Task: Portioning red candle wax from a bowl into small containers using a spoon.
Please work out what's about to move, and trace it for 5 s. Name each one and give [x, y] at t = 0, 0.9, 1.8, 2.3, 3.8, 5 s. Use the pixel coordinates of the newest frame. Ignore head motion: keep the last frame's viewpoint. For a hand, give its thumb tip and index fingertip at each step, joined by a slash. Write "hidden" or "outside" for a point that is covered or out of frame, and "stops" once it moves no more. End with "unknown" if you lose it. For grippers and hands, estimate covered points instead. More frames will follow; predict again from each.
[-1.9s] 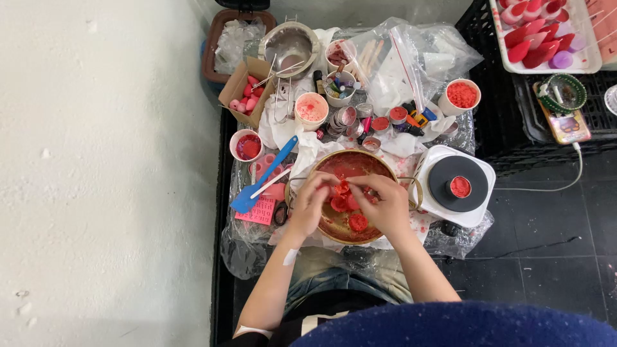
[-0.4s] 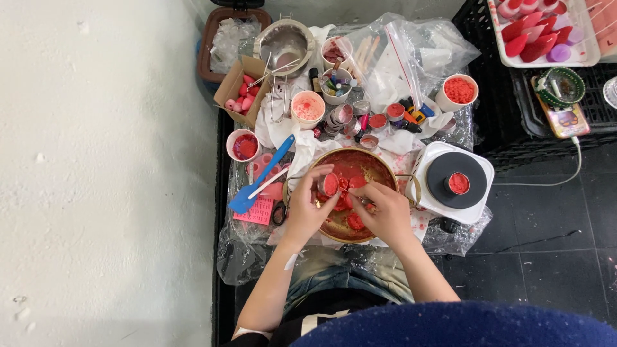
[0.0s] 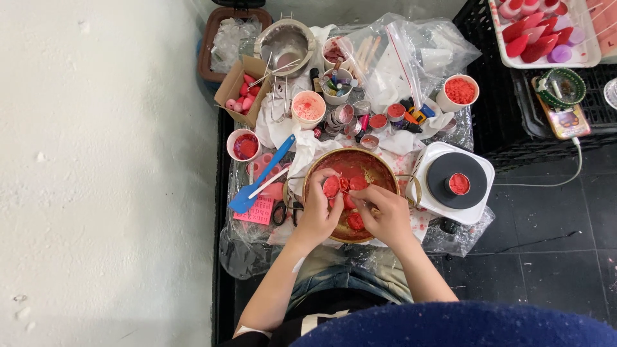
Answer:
small metal tin of red wax: [331, 186] [333, 189] [334, 197] [333, 194] [334, 199] [325, 192]
metal tweezers: [361, 198] [362, 199] [353, 197] [354, 199] [356, 202] [351, 190]
left hand: [340, 195]/[332, 172] [342, 194]/[335, 175] [346, 199]/[337, 183] [343, 200]/[334, 181] [345, 203]/[339, 189] [316, 188]/[326, 175]
right hand: [357, 200]/[354, 195] [359, 200]/[355, 195] [359, 203]/[352, 197] [359, 205]/[353, 199] [359, 206]/[354, 201] [366, 203]/[351, 183]

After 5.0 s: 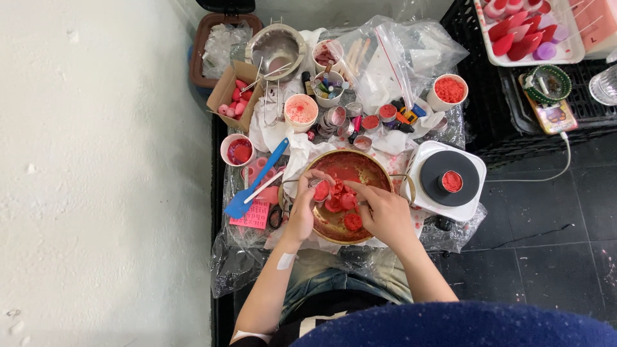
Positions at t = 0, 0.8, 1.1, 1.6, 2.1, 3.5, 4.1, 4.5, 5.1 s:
small metal tin of red wax: [321, 191] [338, 187] [336, 188] [331, 194] [332, 195] [336, 199] [334, 199] [325, 189] [340, 182]
metal tweezers: [347, 188] [357, 193] [353, 194] hidden hidden hidden hidden hidden [359, 193]
left hand: [312, 188]/[322, 174] [327, 185]/[337, 173] [325, 185]/[340, 178] [323, 190]/[333, 183] [323, 190]/[338, 187] [327, 186]/[342, 194] [327, 184]/[340, 193] [315, 176]/[334, 185] [334, 186]/[340, 169]
right hand: [363, 201]/[347, 181] [358, 198]/[355, 188] [358, 200]/[350, 191] [350, 198]/[344, 191] [350, 196]/[343, 193] [360, 205]/[350, 199] [357, 204]/[345, 196] [368, 205]/[350, 179] [362, 198]/[359, 187]

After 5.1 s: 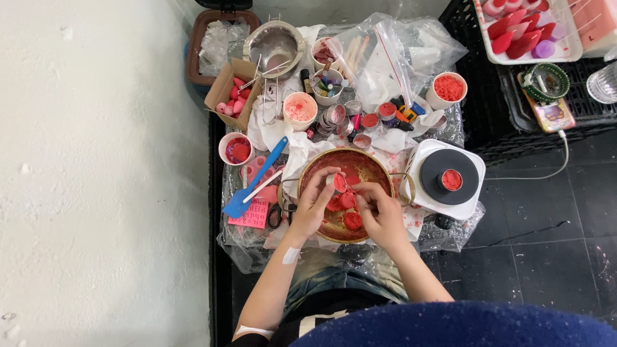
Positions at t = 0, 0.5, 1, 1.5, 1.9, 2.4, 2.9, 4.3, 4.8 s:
small metal tin of red wax: [337, 182] [342, 183] [343, 189] [349, 189] [457, 169] [465, 175] [469, 180] stops
metal tweezers: [357, 193] [358, 192] [361, 193] hidden hidden hidden [480, 181] [343, 201] [338, 192]
left hand: [332, 186]/[338, 169] [340, 199]/[336, 175] [347, 205]/[343, 175] [346, 202]/[345, 179] [340, 199]/[341, 179] [342, 198]/[342, 181] [339, 197]/[342, 183] [330, 194]/[338, 194] [331, 193]/[340, 187]
right hand: [360, 198]/[357, 187] [358, 197]/[352, 188] [361, 196]/[357, 184] [345, 199]/[356, 180] [443, 176]/[458, 159] [457, 184]/[467, 165] [475, 182]/[479, 172] [347, 210]/[353, 201] [372, 204]/[366, 192]

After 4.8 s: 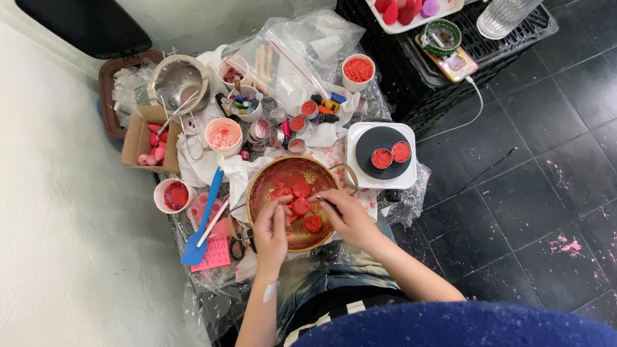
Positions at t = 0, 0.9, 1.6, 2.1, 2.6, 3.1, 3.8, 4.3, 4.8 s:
metal tweezers: [289, 204] [258, 216] [250, 226] [279, 219] [280, 220] [279, 221] [279, 220] [271, 226] [251, 223]
white paper tissue: [237, 172] [237, 172] [290, 203] [385, 199] [390, 194] [380, 193] [400, 200] [359, 198] [244, 156]
left hand: [282, 208]/[290, 199] [239, 213]/[247, 212] [228, 215]/[238, 217] [263, 204]/[271, 208] [262, 205]/[270, 208] [262, 206]/[270, 209] [260, 206]/[270, 207] [250, 209]/[260, 213] [229, 211]/[239, 215]
right hand: [322, 206]/[314, 197] [264, 214]/[261, 195] [306, 185]/[300, 173] [391, 191]/[402, 181] [386, 176]/[394, 176] [378, 182]/[382, 177] [406, 182]/[409, 177] [367, 177]/[371, 170] [247, 178]/[249, 175]

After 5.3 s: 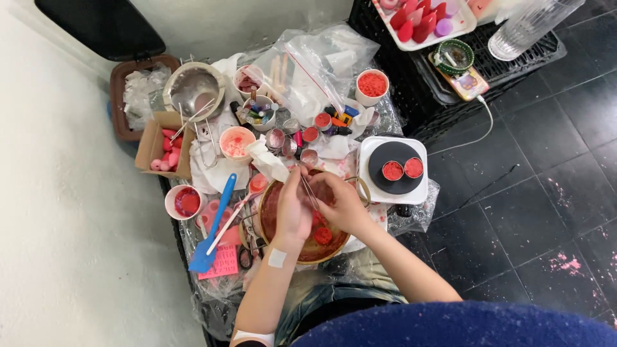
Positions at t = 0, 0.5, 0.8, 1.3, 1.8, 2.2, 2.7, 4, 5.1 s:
thin pink-handled metal pick: hidden hidden [366, 160] [421, 160] [441, 165] [434, 166] [440, 165] stops
left hand: [293, 171]/[303, 173] [301, 171]/[312, 169] [298, 192]/[302, 185] [285, 184]/[287, 173] stops
right hand: [313, 202]/[312, 183] [329, 189]/[331, 175] [374, 176]/[373, 160] [414, 181]/[414, 154] [436, 160]/[427, 160] [429, 162]/[421, 164] [437, 158]/[427, 162] [439, 160]/[430, 165] [437, 162]/[430, 167]

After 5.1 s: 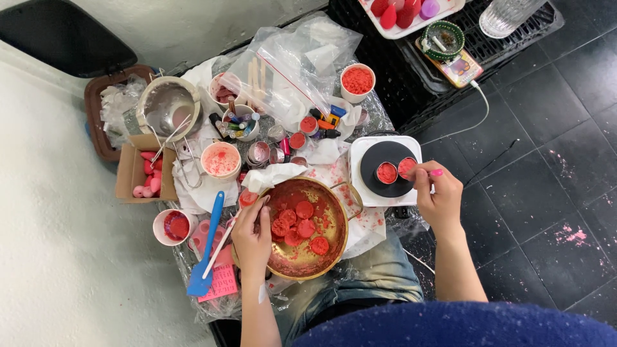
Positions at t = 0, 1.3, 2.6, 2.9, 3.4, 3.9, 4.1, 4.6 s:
small metal tin of red wax: [387, 173] [387, 173] [387, 173] [387, 173] [387, 173] [385, 166] [382, 166] [324, 187]
metal tweezers: hidden [312, 217] [414, 174] [406, 175] [403, 174] [404, 176] [403, 177] [354, 192]
thin pink-handled metal pick: [424, 172] [327, 208] [280, 203] [279, 201] [278, 201] [276, 203] [275, 203] [263, 206]
left hand: [265, 208]/[264, 197] [321, 217]/[304, 206] [282, 210]/[282, 195] [280, 210]/[280, 196] [277, 211]/[276, 197] [276, 211]/[276, 198] [275, 212]/[276, 199] [264, 215]/[263, 203]
right hand: [420, 167]/[413, 173] [324, 210]/[316, 206] [401, 177]/[404, 167] [391, 175]/[398, 170] [389, 174]/[397, 170] [392, 175]/[398, 174] [390, 176]/[396, 174] [346, 195]/[351, 194]

